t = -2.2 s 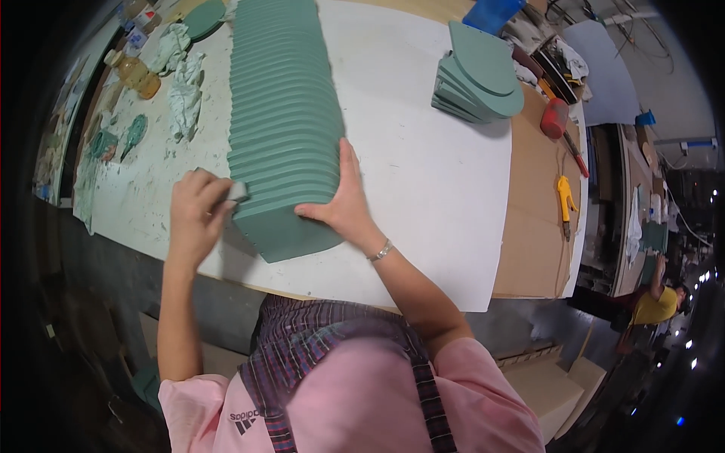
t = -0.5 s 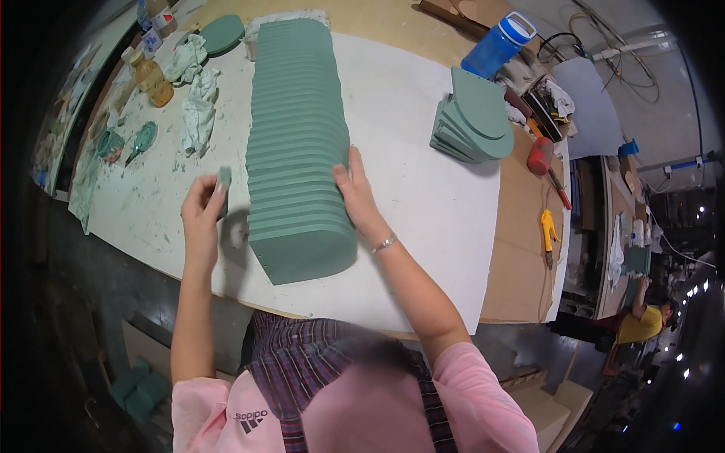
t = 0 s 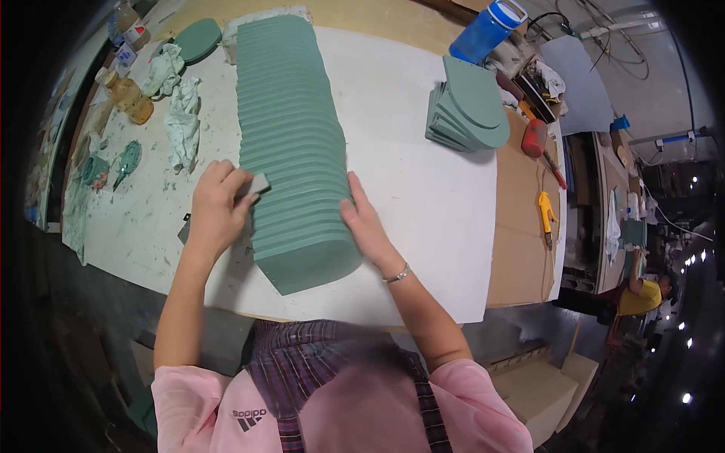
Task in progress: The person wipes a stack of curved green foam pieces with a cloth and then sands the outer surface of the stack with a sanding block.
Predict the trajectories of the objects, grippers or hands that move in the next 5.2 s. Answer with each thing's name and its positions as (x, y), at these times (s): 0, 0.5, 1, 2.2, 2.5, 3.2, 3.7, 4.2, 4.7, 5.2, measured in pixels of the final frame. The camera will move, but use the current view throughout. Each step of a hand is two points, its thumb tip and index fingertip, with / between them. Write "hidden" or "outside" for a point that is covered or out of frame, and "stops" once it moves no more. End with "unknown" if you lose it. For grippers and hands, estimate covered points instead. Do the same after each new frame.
small grey-green sanding block: (258, 183) (222, 133) (307, 147) (250, 164) (249, 160) (292, 90) (296, 66) (302, 87) (282, 38) (300, 50)
left hand: (242, 194)/(240, 179) (221, 140)/(218, 126) (289, 143)/(295, 127) (235, 172)/(236, 155) (236, 168)/(236, 151) (283, 99)/(289, 86) (287, 72)/(290, 61) (287, 91)/(291, 78) (279, 43)/(274, 37) (289, 53)/(293, 43)
right hand: (339, 202)/(355, 175) (328, 211)/(355, 177) (328, 213)/(357, 179) unknown

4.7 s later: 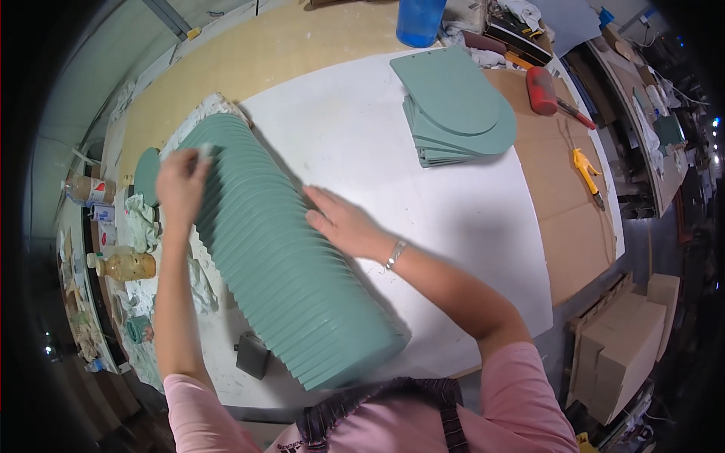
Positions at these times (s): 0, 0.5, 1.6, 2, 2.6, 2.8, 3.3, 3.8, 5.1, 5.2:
small grey-green sanding block: (206, 152) (234, 148) (217, 111) (188, 144) (156, 174) (249, 185) (225, 170) (222, 189) (215, 223) (228, 206)
left hand: (207, 160)/(200, 156) (225, 160)/(222, 147) (216, 113)/(203, 115) (193, 141)/(184, 147) (158, 176)/(151, 177) (240, 192)/(230, 183) (221, 186)/(214, 173) (214, 204)/(208, 187) (214, 220)/(215, 210) (218, 211)/(220, 199)
right hand: (309, 216)/(311, 187) (314, 204)/(310, 187) (315, 209)/(309, 185) (325, 206)/(317, 184) (316, 207)/(306, 186) unknown

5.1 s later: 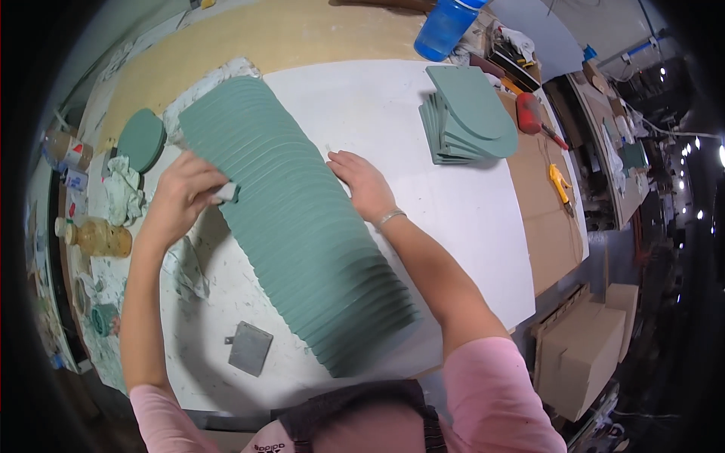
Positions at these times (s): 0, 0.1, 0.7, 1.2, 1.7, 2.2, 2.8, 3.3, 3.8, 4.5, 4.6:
small grey-green sanding block: (227, 191) (245, 173) (249, 178) (207, 219) (270, 221) (298, 196) (226, 240) (244, 242) (233, 263) (205, 137) (250, 166)
left hand: (225, 188)/(229, 176) (233, 178)/(237, 165) (240, 182)/(245, 165) (202, 224)/(203, 207) (259, 225)/(270, 205) (284, 201)/(292, 185) (213, 252)/(213, 228) (232, 256)/(233, 233) (225, 277)/(224, 256) (211, 140)/(202, 138) (228, 155)/(218, 149)

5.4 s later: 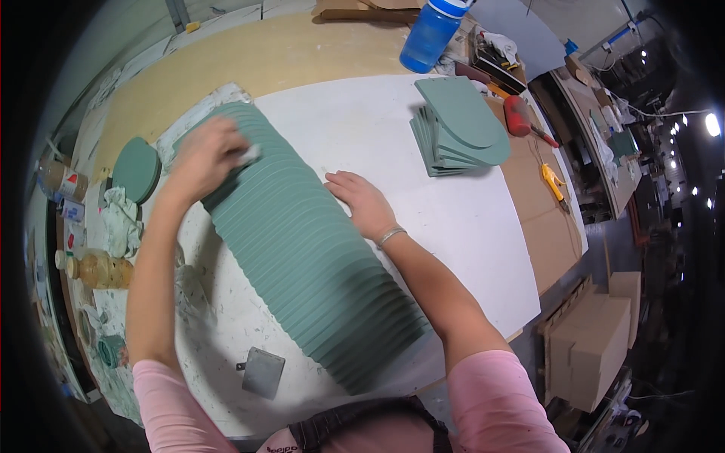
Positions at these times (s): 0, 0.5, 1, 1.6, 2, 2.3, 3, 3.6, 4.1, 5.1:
small grey-green sanding block: (250, 154) (226, 174) (257, 156) (224, 180) (167, 217) (216, 193) (213, 219) (261, 173) (255, 155) (219, 110)
left hand: (234, 164)/(237, 147) (215, 177)/(222, 165) (248, 161)/(254, 148) (218, 183)/(221, 172) (168, 229)/(167, 210) (202, 204)/(201, 189) (204, 226)/(207, 211) (247, 177)/(253, 162) (247, 163)/(244, 152) (213, 119)/(212, 104)

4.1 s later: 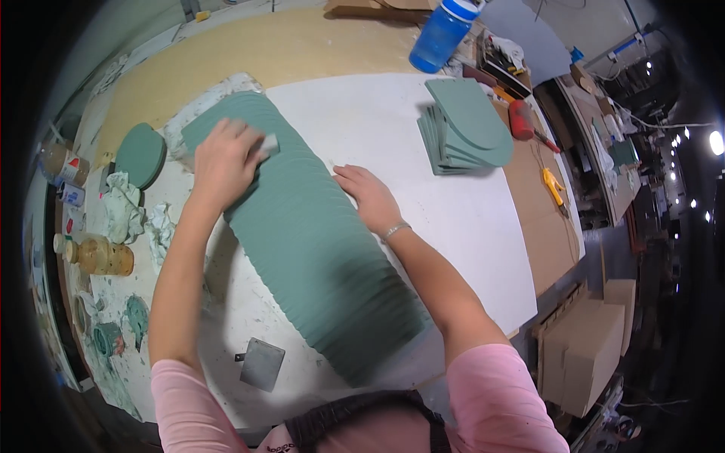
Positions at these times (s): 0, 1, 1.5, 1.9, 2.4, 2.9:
small grey-green sanding block: (268, 144) (233, 98) (244, 101) (244, 95) (232, 93) (244, 109)
left hand: (260, 151)/(257, 140) (227, 106)/(227, 92) (234, 107)/(236, 93) (237, 102)/(238, 88) (230, 103)/(227, 92) (244, 114)/(230, 113)

